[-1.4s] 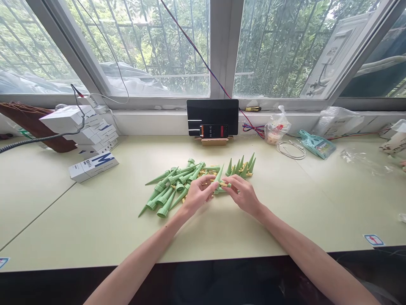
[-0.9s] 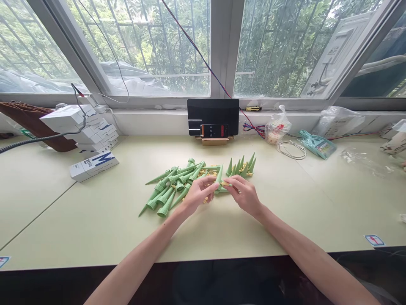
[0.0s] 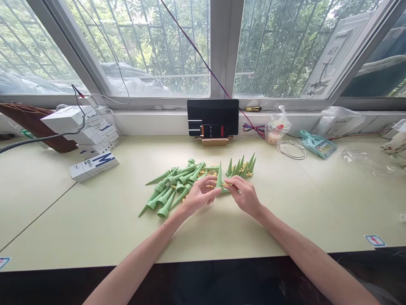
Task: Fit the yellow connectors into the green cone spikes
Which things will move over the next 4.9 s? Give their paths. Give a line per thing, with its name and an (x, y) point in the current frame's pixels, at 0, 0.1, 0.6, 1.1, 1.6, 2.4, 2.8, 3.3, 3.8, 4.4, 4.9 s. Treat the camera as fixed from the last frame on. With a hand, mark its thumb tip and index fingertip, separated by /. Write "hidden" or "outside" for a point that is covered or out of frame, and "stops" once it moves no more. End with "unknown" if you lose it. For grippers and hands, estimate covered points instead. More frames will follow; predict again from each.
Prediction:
green cone spike: (219, 177) (220, 177) (221, 179) (222, 181) (222, 181) (223, 187) (223, 182) (218, 174) (219, 175) (220, 179) (221, 183)
right hand: (228, 186)/(223, 184) (228, 185)/(223, 185) (227, 186)/(225, 190) (227, 185)/(227, 191) (228, 185)/(228, 192) (225, 185)/(230, 196) (226, 183)/(230, 194) (226, 184)/(225, 184) (226, 185)/(226, 189) (226, 185)/(227, 191) (227, 184)/(229, 191)

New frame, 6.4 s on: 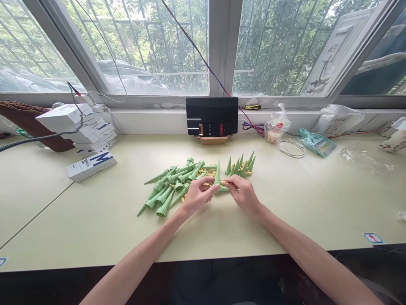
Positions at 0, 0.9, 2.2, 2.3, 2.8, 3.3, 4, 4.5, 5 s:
right hand: (227, 183)/(223, 185) (224, 184)/(225, 191) (225, 184)/(222, 187) (225, 184)/(223, 189) (225, 185)/(226, 194) (225, 182)/(229, 194) (225, 179)/(231, 193) (225, 184)/(223, 187) (226, 184)/(226, 192)

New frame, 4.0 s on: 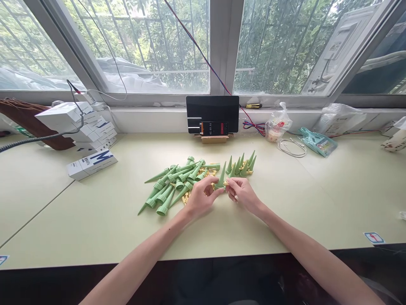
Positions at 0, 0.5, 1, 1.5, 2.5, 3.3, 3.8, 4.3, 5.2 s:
right hand: (226, 178)/(232, 192) (226, 183)/(224, 186) (226, 183)/(227, 191) (225, 182)/(229, 192) (226, 184)/(223, 187) (226, 182)/(229, 194) (225, 184)/(229, 192) (225, 182)/(230, 193) (226, 185)/(234, 195)

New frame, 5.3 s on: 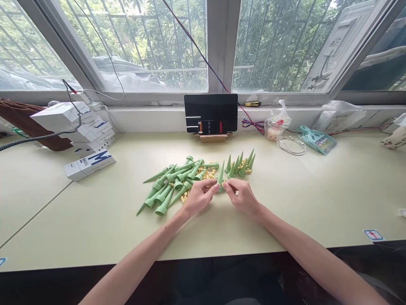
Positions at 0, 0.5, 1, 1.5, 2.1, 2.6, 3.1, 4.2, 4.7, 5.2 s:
green cone spike: (221, 175) (225, 178) (226, 178) (228, 176) (219, 177) (213, 198) stops
yellow connector peg: (223, 185) (222, 188) (223, 188) (223, 187) (223, 185) (217, 197) stops
left hand: (221, 185)/(223, 186) (223, 187)/(226, 195) (223, 188)/(223, 198) (224, 186)/(225, 195) (221, 188)/(220, 180) (209, 173)/(210, 174) (210, 175)/(210, 176) (206, 184)/(207, 186) (203, 189)/(201, 194) (202, 191)/(201, 194)
right hand: (225, 185)/(233, 195) (222, 189)/(232, 196) (222, 189)/(231, 196) (220, 188)/(231, 195) (224, 186)/(230, 195) (218, 197)/(228, 205) (217, 198)/(223, 201) (228, 181)/(226, 180) (227, 181)/(226, 183) (227, 181)/(226, 184)

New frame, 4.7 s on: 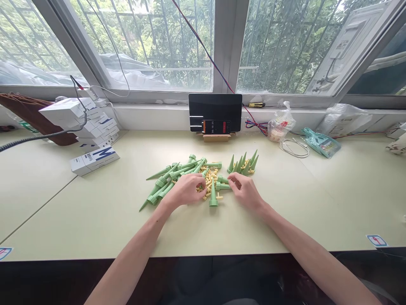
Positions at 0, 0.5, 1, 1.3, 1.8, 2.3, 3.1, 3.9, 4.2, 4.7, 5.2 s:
yellow connector peg: hidden hidden (207, 181) (214, 183) (221, 184) (221, 183) (222, 185) (226, 180) stops
left hand: (205, 188)/(203, 192) (204, 189)/(203, 193) (208, 183)/(206, 185) (216, 181)/(212, 184) (220, 183)/(218, 186) (219, 181)/(219, 185) (221, 182)/(219, 188) (216, 182)/(217, 183) (220, 193)/(218, 194) (221, 200)/(219, 195) (222, 202)/(217, 198)
right hand: (230, 181)/(228, 183) (229, 181)/(228, 183) (227, 181)/(232, 188) (226, 183)/(231, 190) (223, 187)/(222, 183) (226, 183)/(225, 189) (223, 188)/(223, 186) (228, 180)/(227, 182) stops

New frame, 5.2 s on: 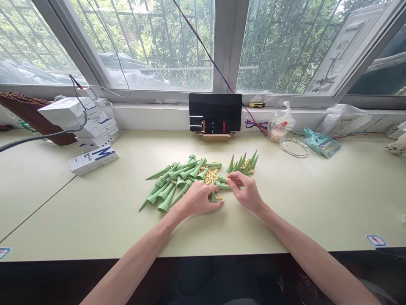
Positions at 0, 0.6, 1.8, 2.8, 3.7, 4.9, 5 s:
green cone spike: (213, 197) (216, 192) (211, 174) (213, 175) (216, 174) stops
yellow connector peg: hidden (222, 194) (218, 180) (219, 180) hidden hidden hidden
left hand: (222, 202)/(217, 198) (221, 197)/(221, 191) (218, 184)/(220, 174) (222, 186)/(222, 175) (221, 186)/(215, 162) (223, 187)/(223, 179) (224, 188)/(224, 180)

